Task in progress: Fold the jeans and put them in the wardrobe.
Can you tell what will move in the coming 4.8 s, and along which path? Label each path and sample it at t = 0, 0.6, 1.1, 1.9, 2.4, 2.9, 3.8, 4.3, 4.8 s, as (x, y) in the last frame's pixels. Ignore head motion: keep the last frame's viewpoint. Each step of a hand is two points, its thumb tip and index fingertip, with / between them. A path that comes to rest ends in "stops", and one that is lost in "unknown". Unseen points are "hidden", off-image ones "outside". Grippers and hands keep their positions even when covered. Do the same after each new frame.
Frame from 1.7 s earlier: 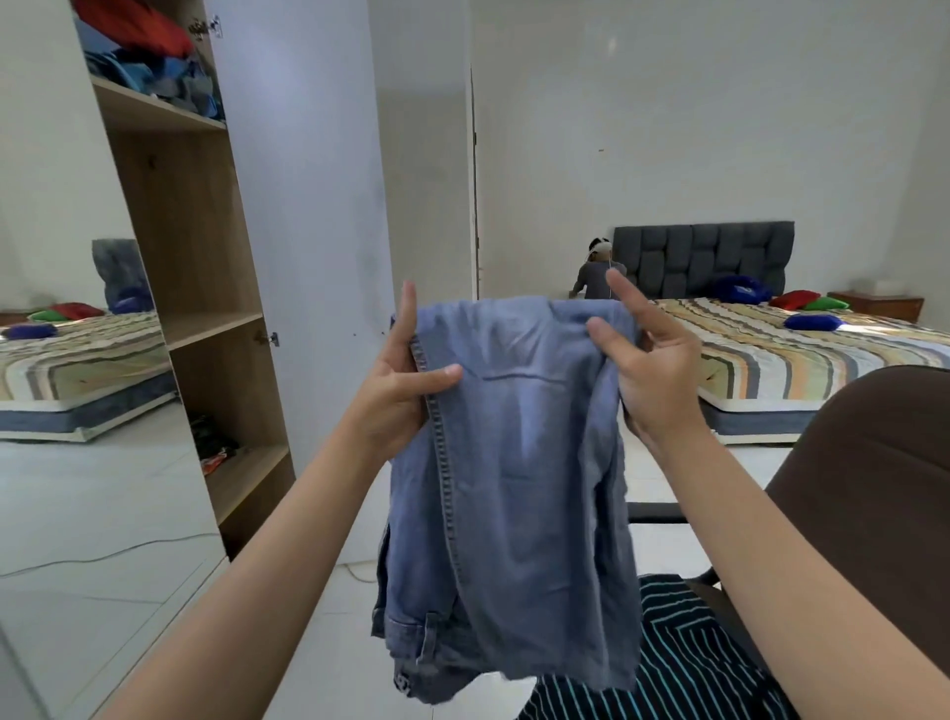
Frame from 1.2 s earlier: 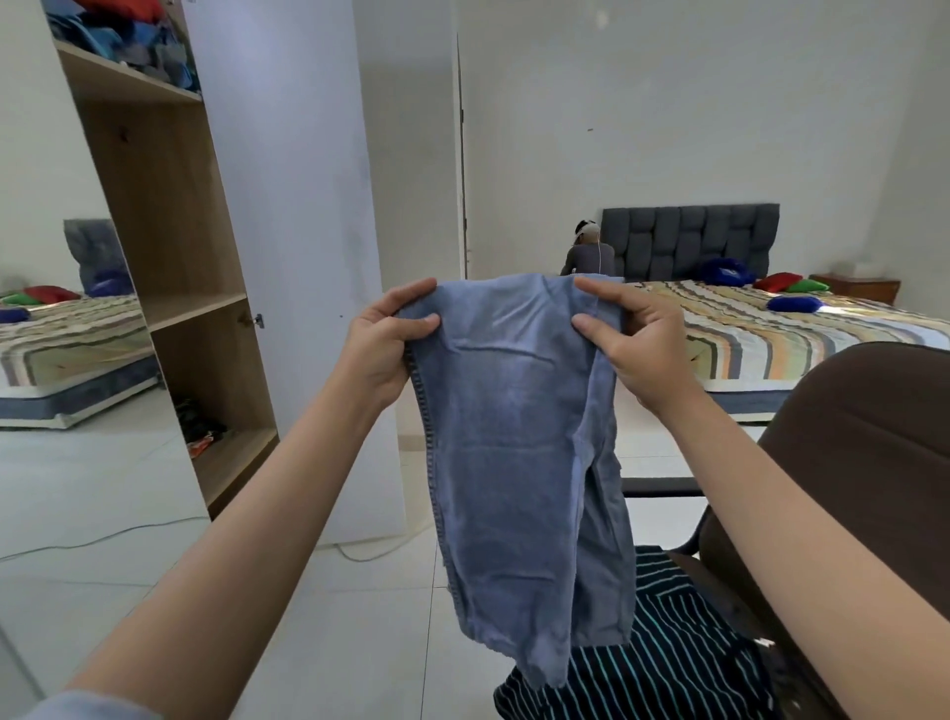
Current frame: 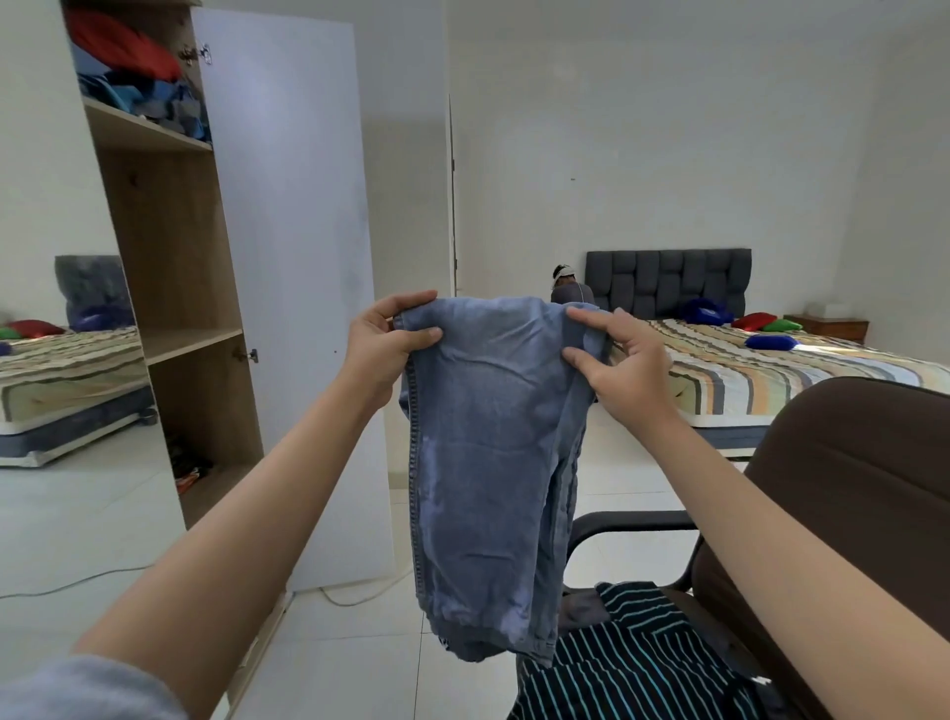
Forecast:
blue denim jeans: (493, 475) (497, 492) (509, 467) (509, 471) (490, 484) (503, 478) (522, 461) (549, 458) (563, 460)
left hand: (441, 339)/(436, 299) (439, 332)/(423, 308) (433, 335)/(417, 314) (420, 331)/(410, 311) (441, 320)/(430, 302) (434, 328)/(426, 312) (429, 429)/(448, 412) (462, 387)/(480, 394) (494, 405)/(495, 378)
right hand: (561, 351)/(565, 306) (574, 331)/(587, 306) (565, 343)/(556, 318) (542, 346)/(568, 277) (561, 320)/(580, 294) (558, 356)/(577, 315) (547, 292)/(555, 277) (569, 303)/(593, 291) (600, 305)/(626, 293)

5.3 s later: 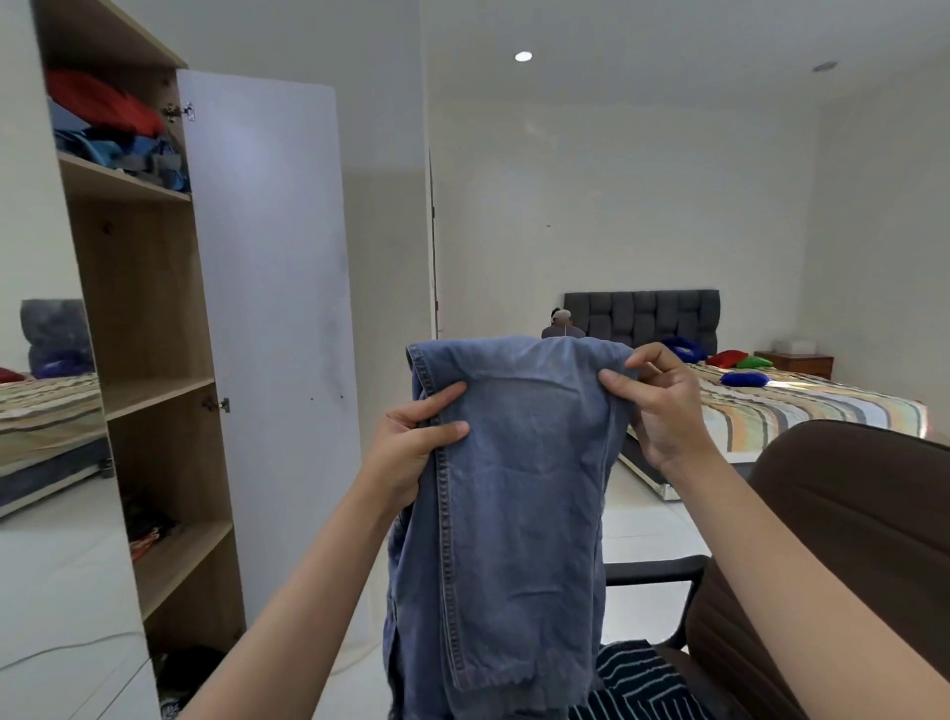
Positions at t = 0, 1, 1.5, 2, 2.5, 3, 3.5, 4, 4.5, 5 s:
blue denim jeans: (505, 520) (479, 512) (517, 498) (537, 570) (480, 568) (492, 551) (511, 571) (461, 564) (468, 572) (430, 576)
left hand: (468, 428)/(468, 386) (441, 398)/(442, 353) (415, 428)/(428, 412) (476, 520)/(480, 464) (456, 455)/(460, 414) (403, 442)/(410, 409) (457, 557)/(460, 490) (408, 482)/(406, 439) (409, 521)/(416, 438) (354, 543)/(366, 469)
right hand: (597, 379)/(622, 370) (548, 534)/(514, 523) (565, 434)/(548, 402) (585, 477)/(569, 449) (540, 553)/(554, 473) (541, 464)/(528, 435) (559, 471)/(543, 447) (528, 523)/(547, 450) (530, 509)/(536, 461) (497, 515)/(521, 477)

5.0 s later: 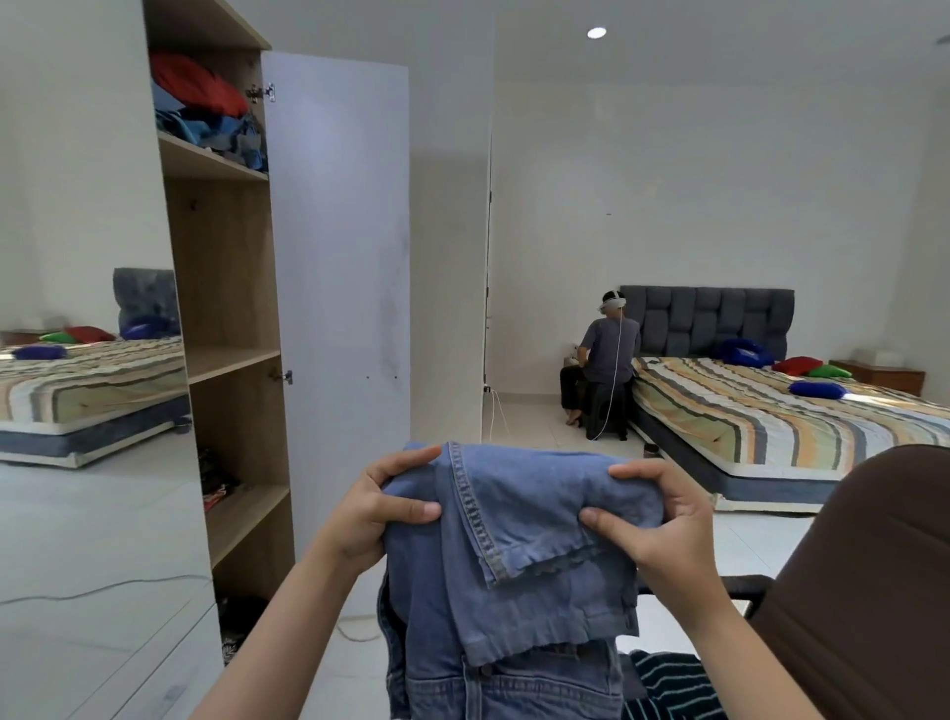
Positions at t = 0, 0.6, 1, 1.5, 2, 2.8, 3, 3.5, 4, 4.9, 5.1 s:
blue denim jeans: (509, 576) (415, 571) (406, 526) (388, 509) (400, 491) (349, 456) (340, 455) (321, 434) (329, 426) (331, 387) (328, 375)
left hand: (437, 535)/(445, 459) (358, 506)/(372, 466) (390, 500)/(397, 479) (382, 485)/(394, 471) (371, 451)/(372, 452) (353, 472)/(350, 455) (344, 463)/(340, 447) (325, 435)/(318, 422) (332, 430)/(320, 419) (325, 393)/(301, 388) (326, 376)/(305, 367)
right hand: (578, 521)/(608, 484) (449, 507)/(464, 478) (426, 481)/(442, 450) (412, 483)/(399, 456) (404, 475)/(392, 458) (362, 462)/(369, 456) (363, 450)/(366, 452) (340, 434)/(342, 442) (345, 424)/(344, 424) (348, 391)/(343, 376) (344, 379)/(338, 364)

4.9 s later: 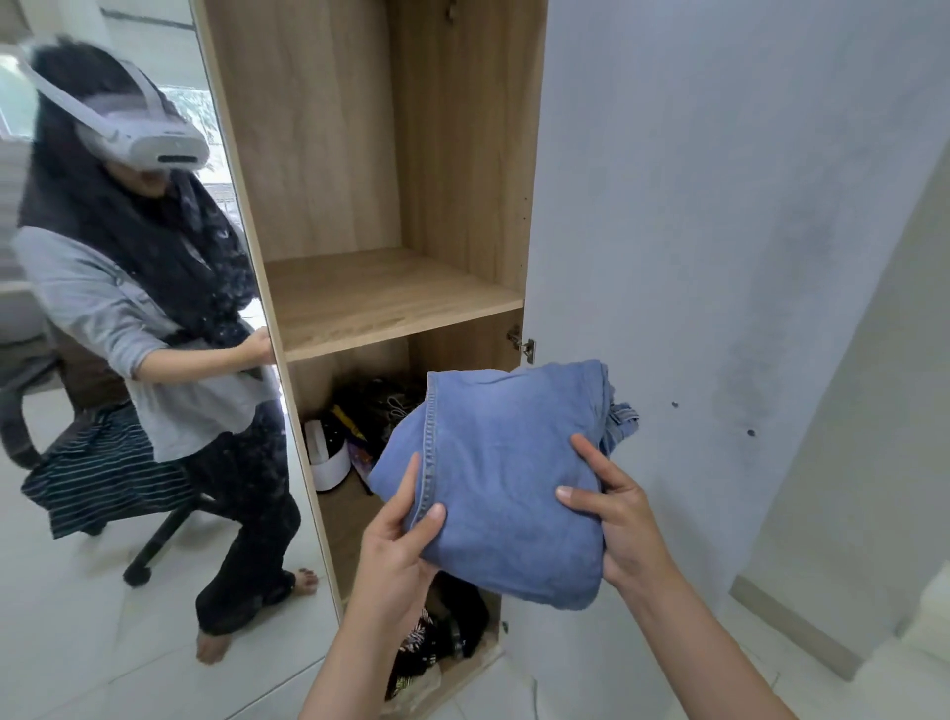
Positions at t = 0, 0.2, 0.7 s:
blue denim jeans: (502, 475) (497, 444) (477, 353)
left hand: (459, 506)/(429, 451) (462, 467)/(435, 409) (445, 390)/(421, 339)
right hand: (552, 499)/(559, 442) (552, 459)/(560, 400) (528, 376)/(536, 317)

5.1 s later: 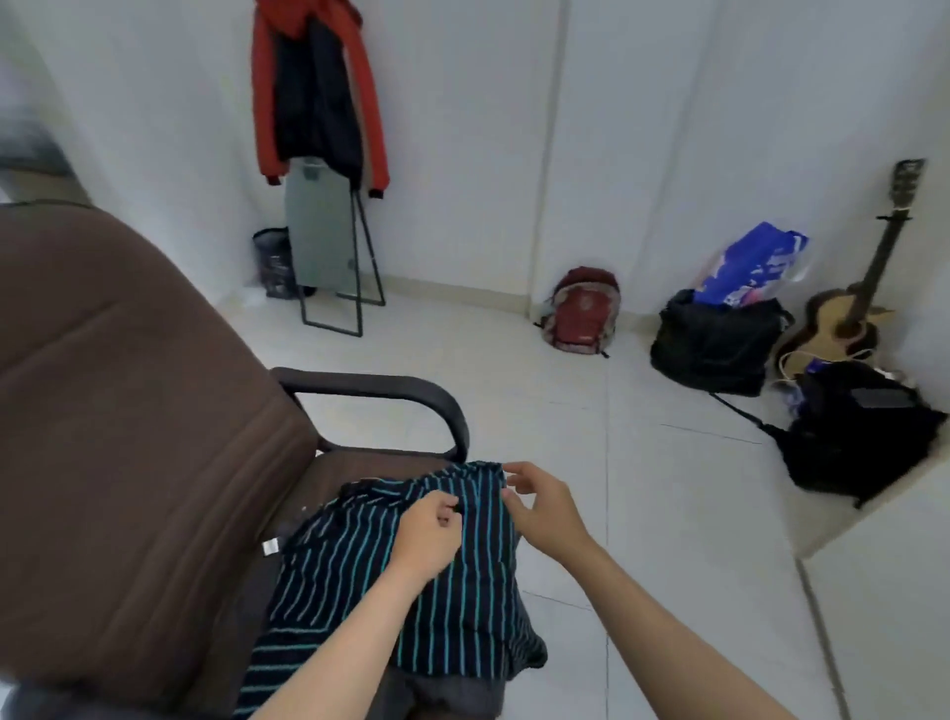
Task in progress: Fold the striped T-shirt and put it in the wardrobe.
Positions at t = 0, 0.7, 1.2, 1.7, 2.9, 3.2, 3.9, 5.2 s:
dark T-shirt with teal stripes: (408, 586) (379, 555) (377, 568) (378, 547) (530, 456) (541, 398) (528, 367) (534, 374)
left hand: (456, 508)/(457, 496) (309, 559)/(300, 563) (301, 558)/(301, 549) (294, 547)/(303, 530) (418, 455)/(419, 442) (426, 346)/(425, 338) (427, 294)/(413, 270) (447, 297)/(452, 257)
right hand: (504, 492)/(501, 471) (348, 485)/(343, 482) (363, 491)/(360, 489) (355, 481)/(351, 471) (454, 320)/(447, 335) (468, 259)/(465, 243) (466, 223)/(465, 206) (468, 231)/(476, 219)

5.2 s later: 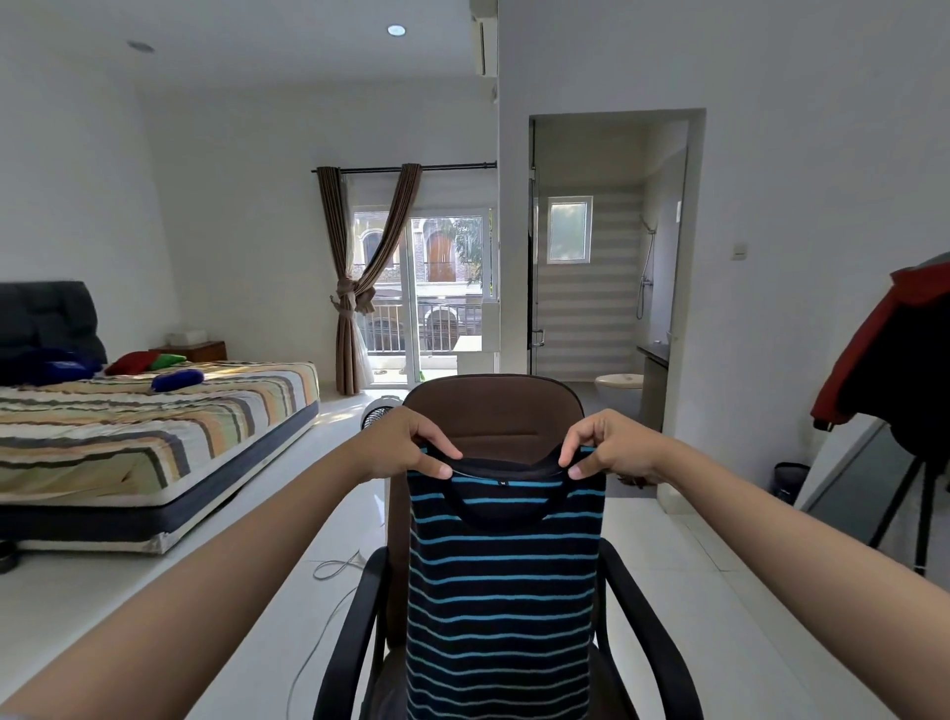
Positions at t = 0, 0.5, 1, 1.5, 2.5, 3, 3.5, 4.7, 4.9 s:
dark T-shirt with teal stripes: (502, 594) (487, 597) (487, 596) (483, 604) (473, 557) (497, 483) (505, 514) outside outside
left hand: (452, 472)/(463, 455) (451, 467)/(447, 456) (429, 471)/(439, 455) (419, 468)/(433, 452) (427, 443)/(438, 433) (458, 404)/(466, 396) (462, 473)/(470, 463) outside (460, 706)/(468, 694)
right hand: (573, 476)/(561, 466) (566, 468)/(555, 459) (563, 464)/(552, 453) (554, 461)/(545, 446) (529, 443)/(515, 417) (533, 401)/(523, 389) (544, 461)/(534, 448) outside (546, 705)/(538, 689)

